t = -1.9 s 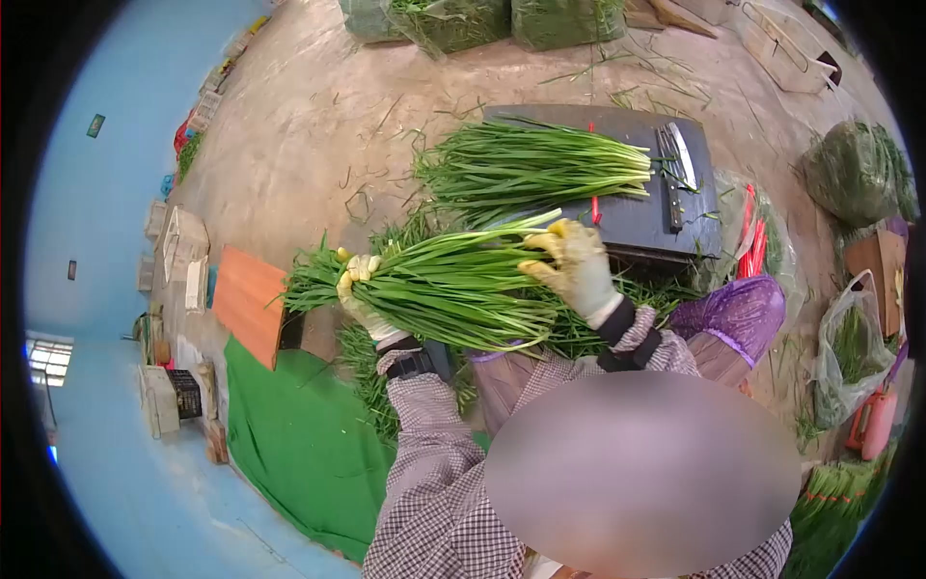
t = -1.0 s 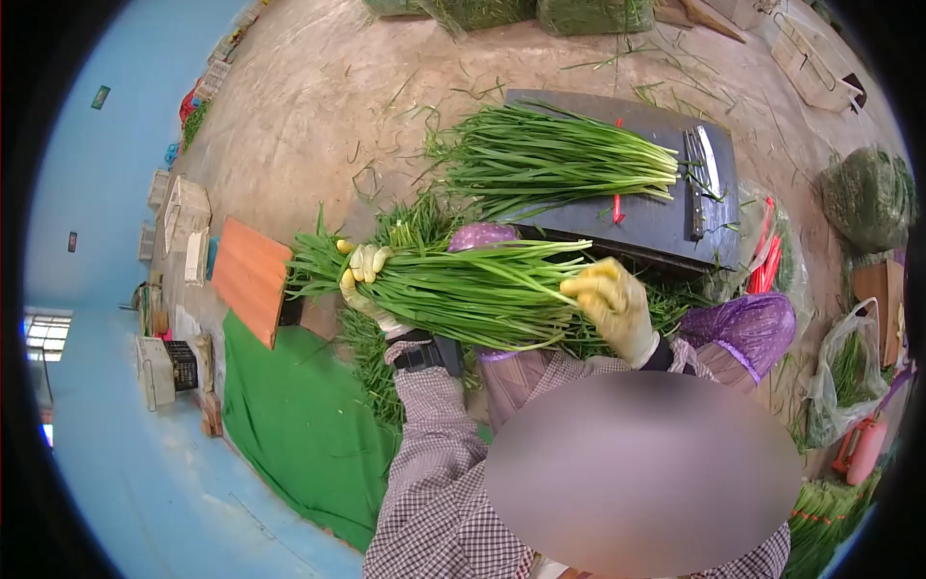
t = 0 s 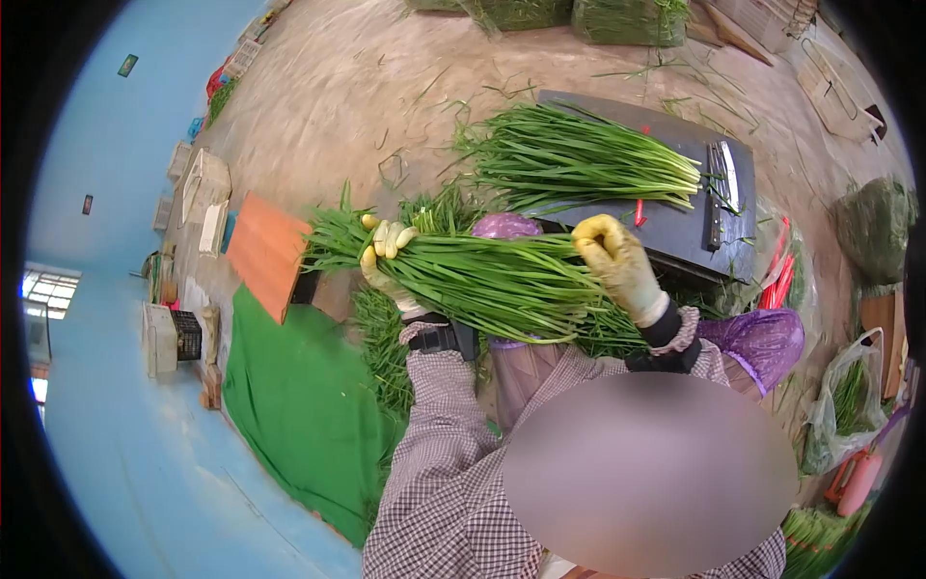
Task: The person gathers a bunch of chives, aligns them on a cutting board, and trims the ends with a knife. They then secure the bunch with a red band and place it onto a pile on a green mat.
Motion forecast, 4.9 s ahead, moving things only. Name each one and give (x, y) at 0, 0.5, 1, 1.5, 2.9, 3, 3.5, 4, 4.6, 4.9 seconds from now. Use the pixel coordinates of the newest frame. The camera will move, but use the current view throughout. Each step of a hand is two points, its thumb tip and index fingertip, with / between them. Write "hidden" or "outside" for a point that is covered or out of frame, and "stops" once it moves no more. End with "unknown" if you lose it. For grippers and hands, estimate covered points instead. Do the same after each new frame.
small bunch of green chives: (466, 278) (467, 275) (466, 271) (481, 266) (526, 259) (527, 245) (544, 240) (543, 256) (759, 259) (855, 274)
left hand: (369, 250)/(365, 220) (375, 240)/(380, 240) (376, 237)/(386, 234) (382, 241)/(384, 220) (412, 183)/(430, 141) (427, 163)/(445, 123) (471, 163)/(485, 128) (482, 175)/(496, 138) (428, 165)/(449, 138) (577, 176)/(600, 161)
right hand: (582, 243)/(584, 241) (664, 357)/(669, 349) (542, 265)/(550, 257) (635, 220)/(626, 218) (626, 232)/(566, 230) (624, 239)/(566, 261) (622, 343)/(589, 337) (597, 385)/(586, 373) (858, 300)/(856, 277) (897, 324)/(897, 314)

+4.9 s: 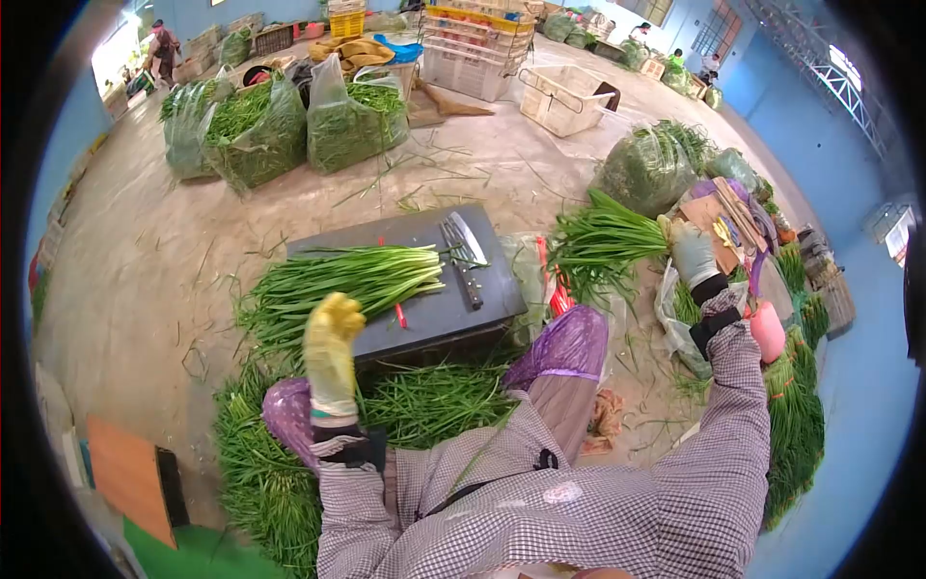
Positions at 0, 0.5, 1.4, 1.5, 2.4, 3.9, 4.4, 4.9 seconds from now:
small bunch of green chives: (608, 236) (381, 273) (446, 202) (458, 226) (314, 323) (305, 317) (314, 280) hidden
left hand: (320, 319)/(336, 297) (477, 301)/(500, 284) (463, 282)/(461, 260) (457, 281)/(453, 258) (309, 322)/(299, 281) (302, 312)/(310, 296) (234, 303)/(249, 291) (399, 286)/(371, 240)
right hand: (673, 233)/(668, 227) (522, 275)/(502, 244) (437, 285)/(441, 247) (442, 291)/(444, 243) (447, 343)/(442, 347) (392, 355)/(380, 325) (398, 255)/(384, 244) (410, 272)/(392, 251)

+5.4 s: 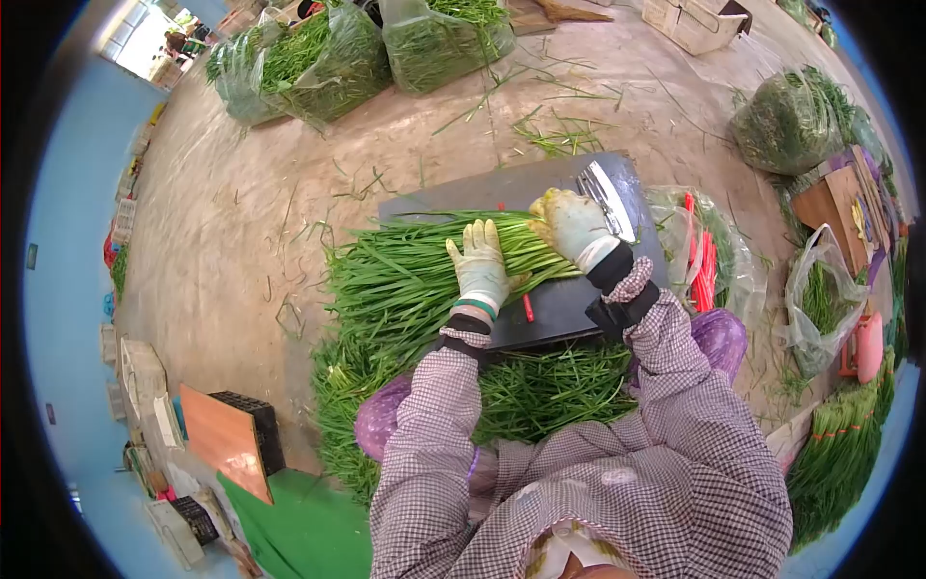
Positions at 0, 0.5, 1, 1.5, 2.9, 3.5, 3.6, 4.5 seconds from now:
right hand: (532, 224)/(543, 216) (631, 165)/(634, 166) (579, 155)/(587, 151) (550, 224)/(556, 225) (533, 201)/(535, 189) (531, 213)/(535, 210) (526, 212)/(530, 206) (521, 219)/(527, 209)

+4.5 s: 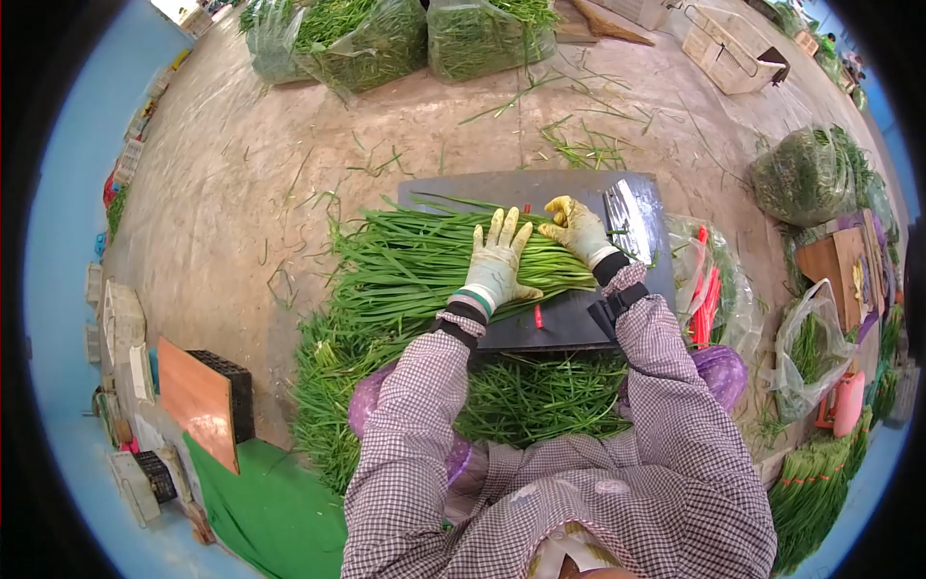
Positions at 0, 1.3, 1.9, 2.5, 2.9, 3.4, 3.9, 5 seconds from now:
right hand: (547, 223)/(554, 214) (603, 419)/(605, 405) (530, 232)/(541, 234) (540, 224)/(545, 211) (547, 216)/(547, 214) (661, 185)/(654, 184) (545, 236)/(544, 220) (541, 280)/(537, 228)

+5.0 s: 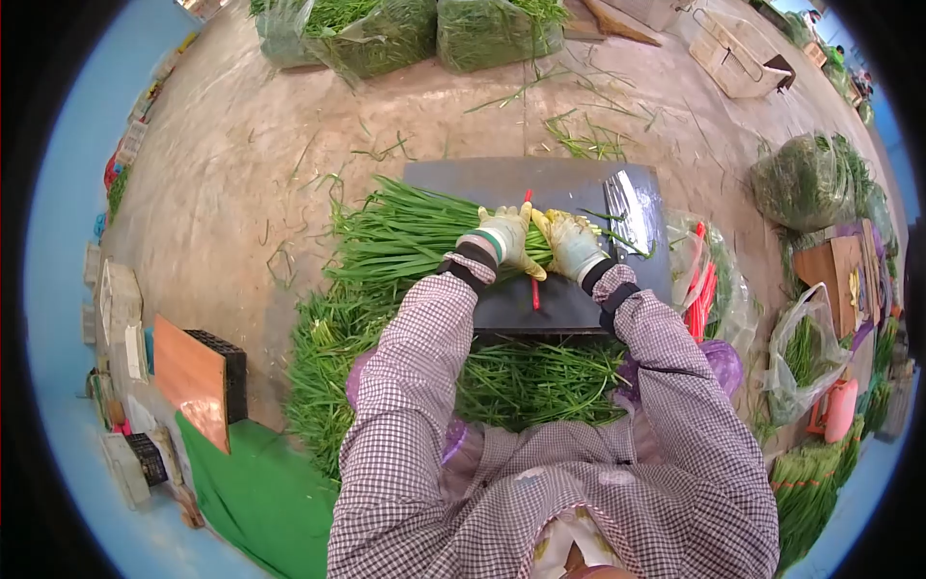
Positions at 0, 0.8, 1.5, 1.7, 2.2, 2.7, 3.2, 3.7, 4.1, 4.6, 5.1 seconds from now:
large bunch of green chives: (456, 236) (458, 241) (452, 250) (453, 249) (449, 257) (450, 252) (451, 248) (452, 249) (447, 250) (451, 251) (441, 248)
red band: (535, 295) (536, 268) (525, 209) (525, 208) (529, 253) (532, 237) (535, 237) (536, 245) (534, 244) (534, 249) (534, 254)
left hand: (539, 276)/(523, 207) (533, 269)/(524, 205) (533, 266)/(522, 223) (532, 268)/(522, 224) (539, 276)/(524, 226) (541, 269)/(530, 222) (541, 258)/(532, 222) (542, 259)/(526, 223) (547, 248)/(532, 223) (540, 236)/(540, 228) (530, 216)/(523, 214)
right hand: (540, 263)/(538, 212) (544, 268)/(548, 268) (532, 200)/(539, 188) (525, 199)/(529, 189) (531, 249)/(537, 244) (535, 263)/(537, 253) (532, 244)/(537, 240) (529, 233)/(531, 227) (530, 227)/(531, 223) (531, 224)/(535, 221) (533, 241)/(538, 236)

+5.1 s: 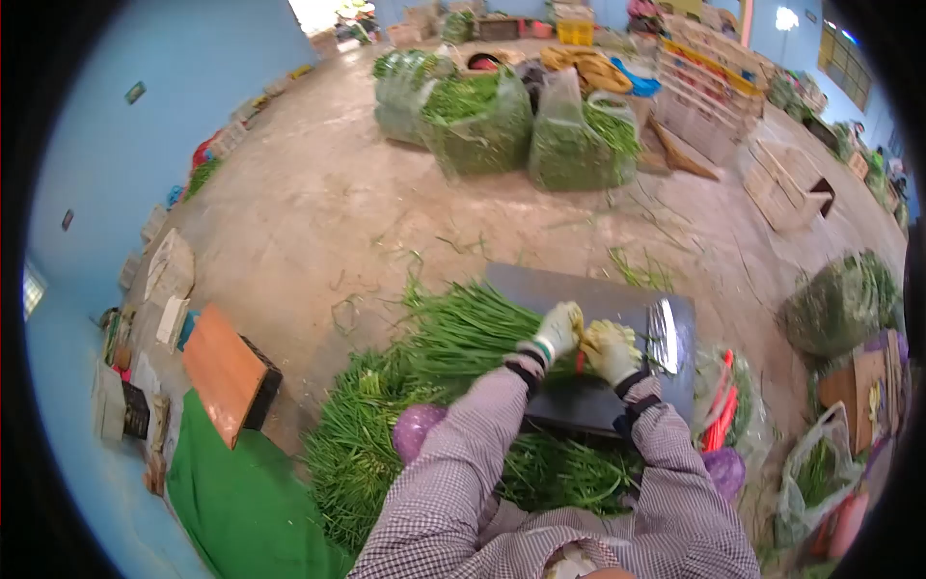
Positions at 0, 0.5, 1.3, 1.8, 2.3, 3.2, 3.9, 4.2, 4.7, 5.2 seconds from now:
large bunch of green chives: (506, 336) (519, 347) (511, 344) (514, 345) (513, 350) (518, 348) stops
red band: (580, 358) (584, 339) (583, 362) (589, 350) (580, 356) stops
left hand: (583, 325)/(578, 323) (586, 353)/(582, 342) (578, 338)/(577, 334) (584, 351)/(582, 344) (519, 351)/(514, 345) (523, 330)/(523, 324) (500, 342)/(491, 338) (516, 367)/(509, 357) (510, 353)/(508, 349) (515, 389)/(510, 371)

